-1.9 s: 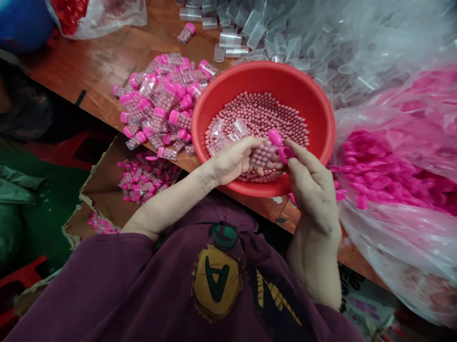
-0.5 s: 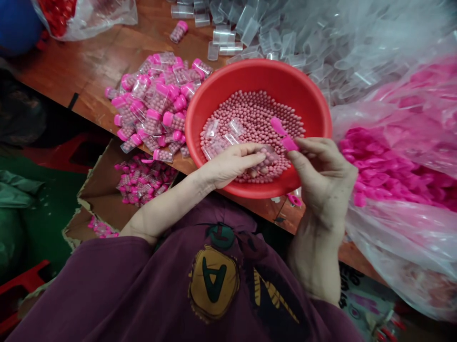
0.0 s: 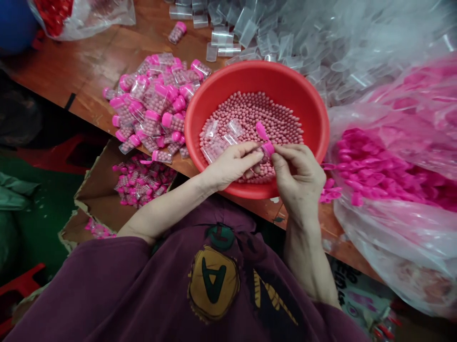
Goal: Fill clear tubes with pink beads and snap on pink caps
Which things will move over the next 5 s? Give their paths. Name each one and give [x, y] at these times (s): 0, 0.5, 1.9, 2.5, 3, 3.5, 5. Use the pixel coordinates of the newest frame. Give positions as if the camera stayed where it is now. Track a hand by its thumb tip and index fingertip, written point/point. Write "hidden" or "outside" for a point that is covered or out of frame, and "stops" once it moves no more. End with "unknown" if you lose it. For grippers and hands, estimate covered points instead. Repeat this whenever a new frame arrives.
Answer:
clear plastic tube: [256, 158] [264, 173] [259, 161] [189, 99] hidden hidden hidden
pink flip-top cap: [267, 147] [278, 169] [269, 150] [193, 85] hidden hidden hidden
left hand: [268, 150]/[270, 157] [295, 173]/[273, 177] [286, 153]/[280, 162] [204, 91]/[205, 88] [240, 150]/[253, 147] unknown
right hand: [275, 154]/[270, 150] [286, 147]/[272, 147] [251, 169]/[268, 138] [273, 146]/[282, 119] [255, 155]/[247, 150] [326, 145]/[330, 133] [307, 196]/[319, 189]

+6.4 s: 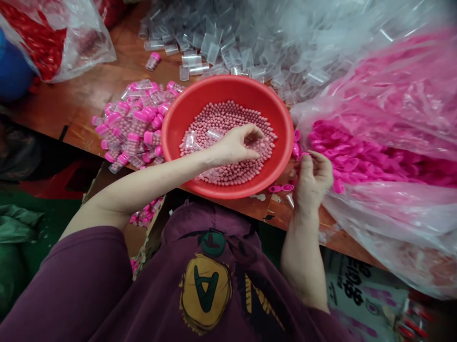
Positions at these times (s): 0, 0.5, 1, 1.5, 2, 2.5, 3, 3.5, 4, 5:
clear plastic tube: [253, 140] [245, 148] [254, 145] [246, 147] [237, 151] [236, 153] [233, 153] [226, 154] [232, 161] [215, 149]
pink flip-top cap: [305, 157] [303, 159] [304, 169] [283, 143] [250, 142] [243, 143] [241, 145] [231, 148] [243, 152] [219, 138]
left hand: [254, 153]/[261, 140] [240, 157]/[244, 152] [256, 155]/[257, 148] [243, 152]/[261, 138] [236, 147]/[240, 141] [240, 152]/[241, 146] [240, 151]/[240, 146] [236, 149]/[235, 144] [240, 155]/[238, 150] [222, 131]/[218, 133]
right hand: [300, 154]/[305, 152] [304, 160]/[304, 147] [307, 166]/[304, 157] [281, 150]/[288, 136] [255, 148]/[249, 140] [248, 147]/[244, 141] [245, 148]/[240, 143] [237, 157]/[229, 147] [236, 157]/[243, 146] [229, 161]/[242, 128]

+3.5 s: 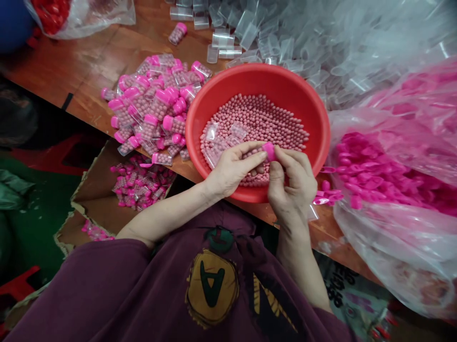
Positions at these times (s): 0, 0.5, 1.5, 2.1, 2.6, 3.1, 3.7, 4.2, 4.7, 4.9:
clear plastic tube: [257, 156] [264, 165] [249, 149] hidden hidden hidden hidden hidden hidden hidden
pink flip-top cap: [269, 151] [279, 156] [256, 137] hidden hidden hidden hidden hidden hidden hidden
clear plastic tube: hidden hidden hidden hidden [267, 145] [279, 143] [283, 144] [287, 145] [265, 158] [261, 160]
pink flip-top cap: hidden hidden hidden hidden hidden hidden [325, 199] [354, 175] [294, 147] [279, 151]
left hand: [270, 152]/[271, 147] [275, 160]/[273, 154] [265, 131]/[254, 131] unknown
right hand: [274, 162]/[266, 149] [272, 161]/[280, 150] [257, 162]/[280, 129] [254, 159]/[248, 162] [276, 160]/[271, 146] [276, 159]/[274, 155] [318, 203]/[312, 196] [344, 175]/[344, 163] [294, 153]/[292, 131] [281, 153]/[277, 145]

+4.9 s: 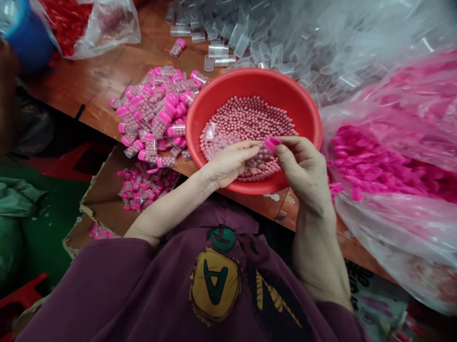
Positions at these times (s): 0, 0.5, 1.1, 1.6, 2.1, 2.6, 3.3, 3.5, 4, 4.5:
pink flip-top cap: [273, 143] [279, 141] [276, 140] [264, 141] [269, 145] [268, 146] [274, 144] [277, 142] stops
left hand: [263, 145]/[270, 146] [255, 137]/[267, 142] [255, 141]/[269, 143] [272, 144]/[270, 145] [268, 144]/[267, 146] [265, 145]/[267, 145] [256, 159]/[264, 137] [265, 158]/[267, 138] [267, 159]/[269, 137] [270, 156]/[270, 139]
right hand: [274, 145]/[271, 139] [282, 143]/[279, 138] [280, 140]/[276, 137] [270, 139]/[262, 138] [269, 149]/[270, 142] [269, 156]/[267, 147] [281, 147]/[275, 138] [284, 147]/[277, 136] stops

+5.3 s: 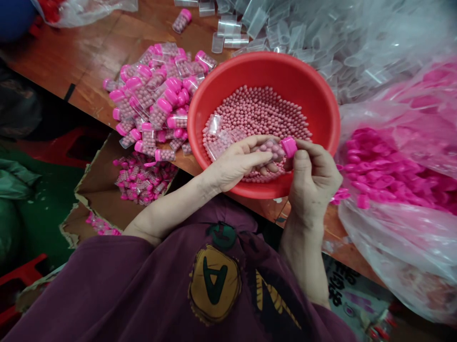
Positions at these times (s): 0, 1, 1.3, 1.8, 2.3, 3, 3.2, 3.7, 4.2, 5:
clear plastic tube: [269, 152] [265, 161] [264, 163] [262, 161] [262, 163] [260, 161] [262, 159] [259, 148] [257, 151] [263, 154]
pink flip-top cap: [289, 146] [284, 156] [285, 162] [281, 157] [281, 160] [279, 153] [292, 146] [274, 142] [270, 146] [279, 145]
left hand: [279, 150]/[278, 140] [276, 155]/[282, 151] [275, 156]/[279, 153] [274, 154]/[277, 149] [274, 157]/[279, 148] [273, 154]/[274, 146] [275, 152]/[274, 144] [279, 145]/[271, 138] [276, 148]/[271, 143] [282, 143]/[268, 139]
right hand: [298, 151]/[291, 141] [291, 157]/[283, 153] [291, 163]/[285, 157] [291, 161]/[278, 157] [288, 162]/[279, 159] [285, 155]/[277, 151] [299, 150]/[289, 145] [279, 147]/[271, 140] [274, 155]/[268, 146] [284, 158]/[294, 147]

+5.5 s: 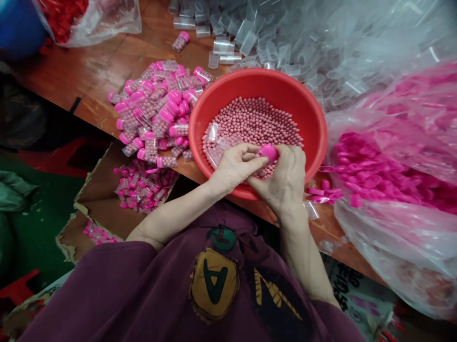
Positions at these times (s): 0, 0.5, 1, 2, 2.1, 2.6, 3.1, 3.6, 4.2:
clear plastic tube: [260, 161] [258, 151] hidden hidden hidden hidden hidden hidden hidden
pink flip-top cap: [268, 152] [264, 140] hidden hidden hidden hidden hidden hidden hidden
clear plastic tube: hidden hidden [228, 137] [275, 129] [264, 128] [284, 148] [283, 138] [264, 142] [285, 126]
pink flip-top cap: hidden hidden hidden hidden hidden hidden [343, 152] [313, 145] [323, 140]
left hand: [274, 157]/[263, 152] [268, 142]/[264, 133] [224, 131]/[232, 125] [279, 143]/[275, 138] [264, 137]/[265, 134] [277, 158]/[278, 158] [289, 142]/[294, 138] [275, 148]/[267, 136] [281, 129]/[284, 122]
right hand: [250, 165]/[264, 146] [246, 165]/[269, 131] [283, 163]/[277, 158] [273, 154]/[273, 139] [292, 167]/[291, 151] [309, 185]/[308, 188] [334, 151]/[344, 152] [316, 144]/[316, 143] [325, 139]/[331, 129]

